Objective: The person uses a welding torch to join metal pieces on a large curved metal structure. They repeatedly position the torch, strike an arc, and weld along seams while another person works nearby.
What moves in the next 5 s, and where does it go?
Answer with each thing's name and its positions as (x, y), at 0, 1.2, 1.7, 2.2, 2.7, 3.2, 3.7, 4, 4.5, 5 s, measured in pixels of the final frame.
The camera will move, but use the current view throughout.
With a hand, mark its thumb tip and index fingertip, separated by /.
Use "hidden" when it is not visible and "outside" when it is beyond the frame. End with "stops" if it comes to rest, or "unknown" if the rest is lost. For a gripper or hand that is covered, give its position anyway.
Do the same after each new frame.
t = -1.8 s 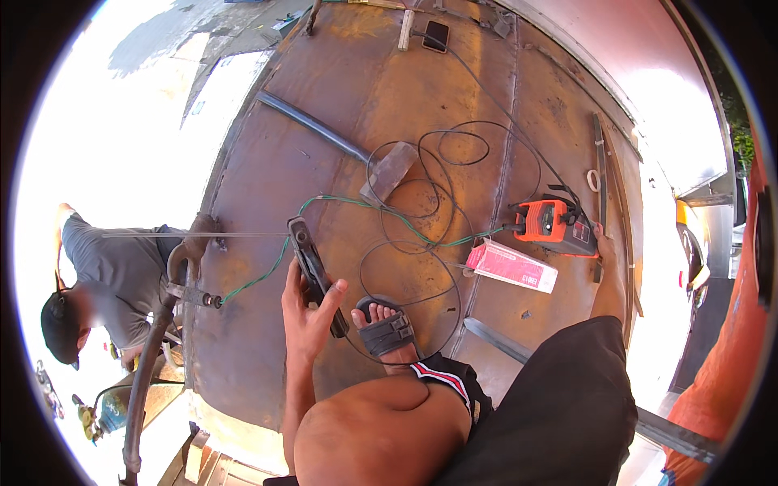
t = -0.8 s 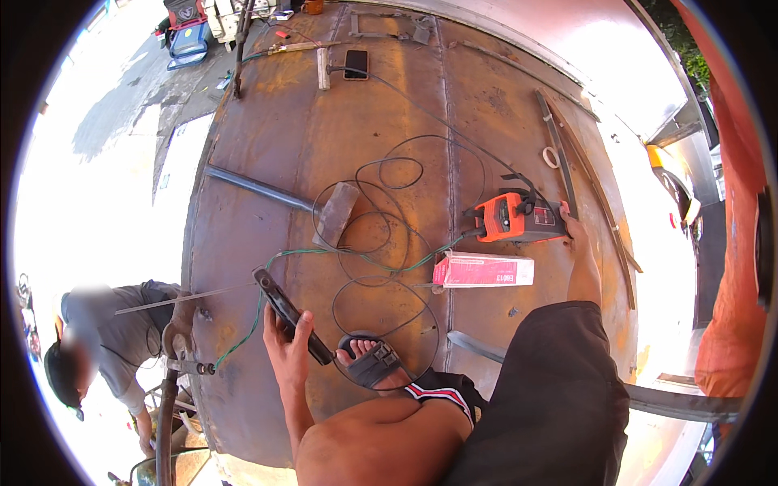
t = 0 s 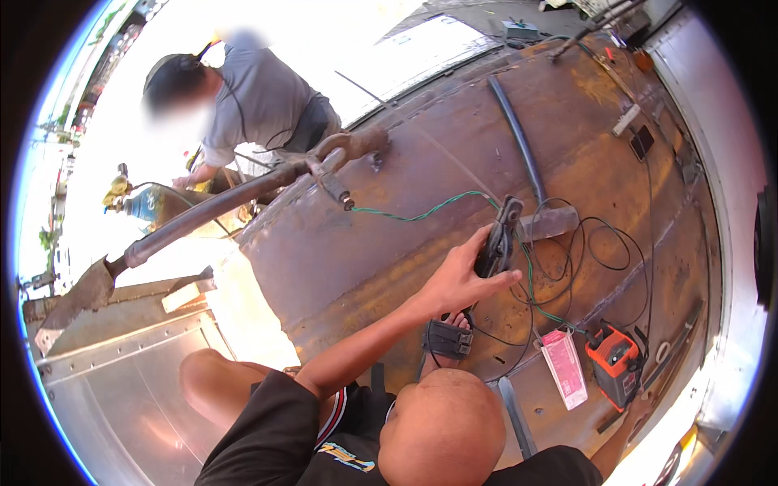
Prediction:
black electrode holder with welding rod: (500, 238) (317, 213) (153, 365) (157, 362) (138, 342) (158, 345) (163, 351) (162, 353) (155, 354) (138, 336)
left hand: (513, 278)/(492, 233) (340, 362)/(328, 287) (211, 399)/(249, 366) (187, 380)/(202, 390) (155, 380)/(176, 347) (103, 406)/(110, 389) (103, 418)/(107, 396) (106, 417)/(110, 400) (112, 412)/(113, 383) (116, 407)/(116, 373)
right hand: (648, 382)/(649, 388) (374, 243)/(317, 202) (152, 400)/(179, 372) (151, 385)/(163, 366) (145, 378)/(156, 346) (188, 404)/(167, 346) (202, 409)/(170, 353) (200, 411)/(169, 351) (191, 409)/(156, 347) (169, 399)/(143, 319)

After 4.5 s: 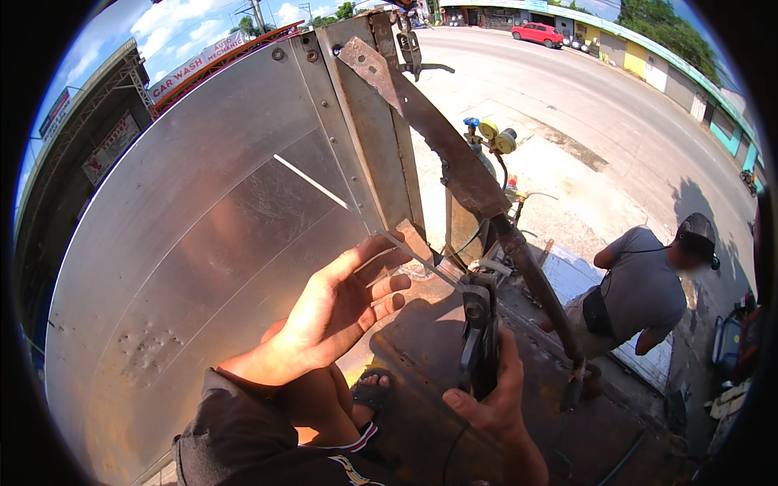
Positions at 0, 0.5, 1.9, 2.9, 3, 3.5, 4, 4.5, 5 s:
black electrode holder with welding rod: (480, 335) (495, 310) (435, 219) (447, 179) (447, 177) (448, 164) (451, 159) (456, 162) (485, 180)
left hand: (357, 241)/(394, 239) (385, 267)/(427, 262) (382, 230)/(420, 227) (392, 217)/(447, 239) (396, 216)/(446, 236) (396, 218)/(448, 215) (396, 214)/(452, 209) (400, 218)/(457, 221) (404, 225)/(448, 209)
right hand: (436, 392)/(477, 327) (448, 372)/(495, 298) (388, 269)/(459, 193) (414, 217)/(476, 137) (414, 215)/(475, 134) (409, 214)/(467, 124) (414, 209)/(470, 118) (415, 211)/(478, 120) (448, 192)/(502, 134)

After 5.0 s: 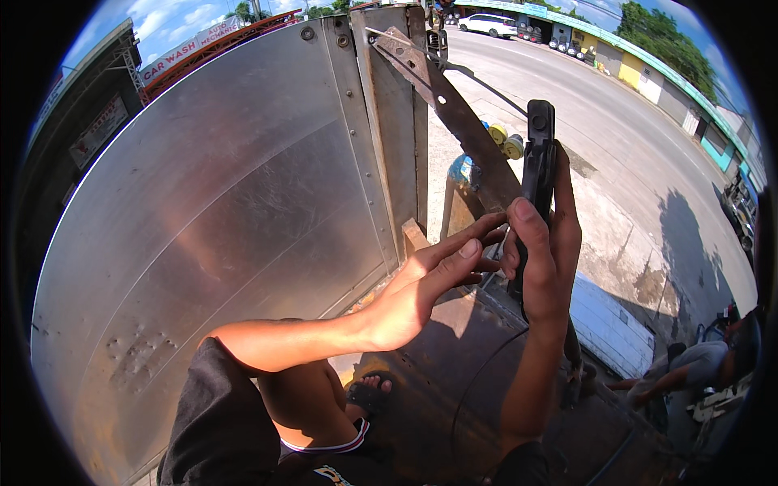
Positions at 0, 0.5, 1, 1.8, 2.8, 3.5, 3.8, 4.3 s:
black electrode holder with welding rod: (536, 194) (511, 171) (518, 179) (520, 182) (495, 178) (503, 181) (501, 173) (501, 172)
left hand: (472, 235)/(493, 218) (471, 236)/(493, 226) (479, 246)/(499, 232) (474, 240)/(496, 229) (457, 223)/(488, 222) (464, 229)/(494, 226) (462, 219)/(491, 220) (460, 219)/(491, 223)
right hand: (509, 204)/(549, 150) (474, 212)/(528, 144) (481, 219)/(535, 150) (476, 219)/(547, 143) (450, 226)/(516, 143) (457, 222)/(525, 144) (455, 213)/(523, 137) (457, 215)/(523, 137)

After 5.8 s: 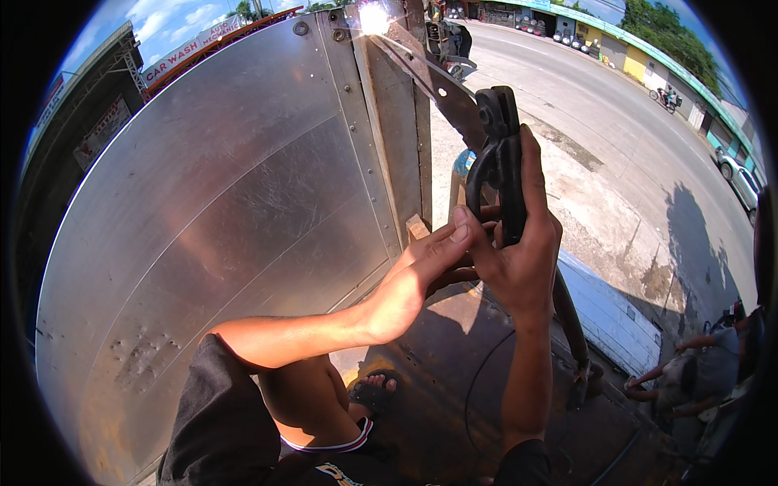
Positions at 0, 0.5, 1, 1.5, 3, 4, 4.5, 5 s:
black electrode holder with welding rod: (502, 165) (501, 164) (511, 168) (545, 199) (638, 322) (617, 180) (601, 110) (573, 48)
left hand: (459, 218)/(493, 216) (458, 216)/(490, 213) (460, 220)/(492, 217) (495, 272)/(501, 243) (497, 374)/(498, 354) outside outside outside
right hand: (464, 207)/(526, 128) (462, 206)/(524, 127) (458, 209)/(537, 130) (505, 232)/(568, 174) (646, 316)/(637, 308) (635, 146)/(611, 207) (605, 64)/(602, 140) outside/(581, 79)

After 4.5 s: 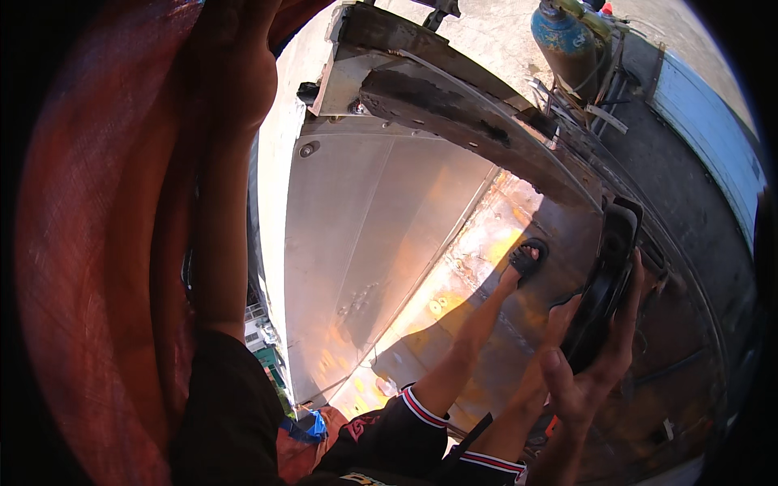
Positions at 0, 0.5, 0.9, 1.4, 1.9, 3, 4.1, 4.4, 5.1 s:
black electrode holder with welding rod: (604, 286) (561, 285) (558, 284) (563, 280) (567, 279) (571, 270) (568, 264) stops
right hand: (546, 350)/(632, 254) (485, 355)/(603, 246) (478, 360)/(602, 246) (485, 355)/(601, 238) (493, 350)/(603, 236) (506, 340)/(603, 228) (501, 338)/(603, 222) stops

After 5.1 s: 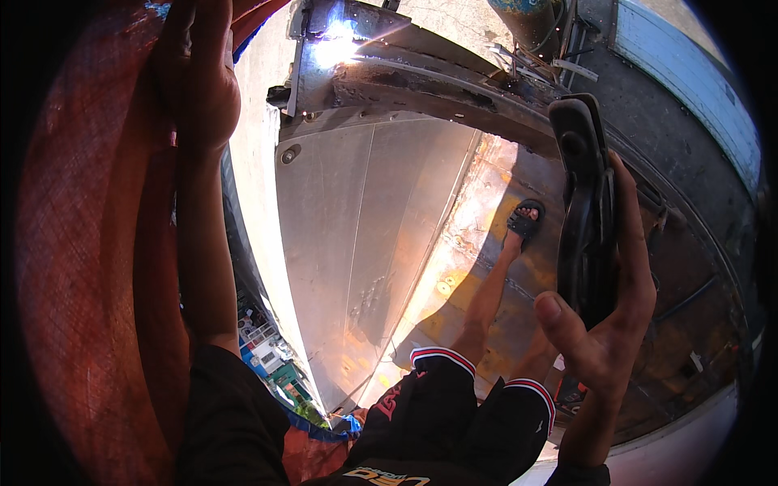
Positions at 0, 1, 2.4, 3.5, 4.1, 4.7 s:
black electrode holder with welding rod: (587, 211) (584, 207) (577, 203) (642, 268) (633, 317) (593, 381)
right hand: (542, 298)/(608, 168) (540, 291)/(604, 163) (534, 288)/(597, 156) (618, 302)/(653, 242) (618, 327)/(645, 300) (574, 378)/(601, 374)

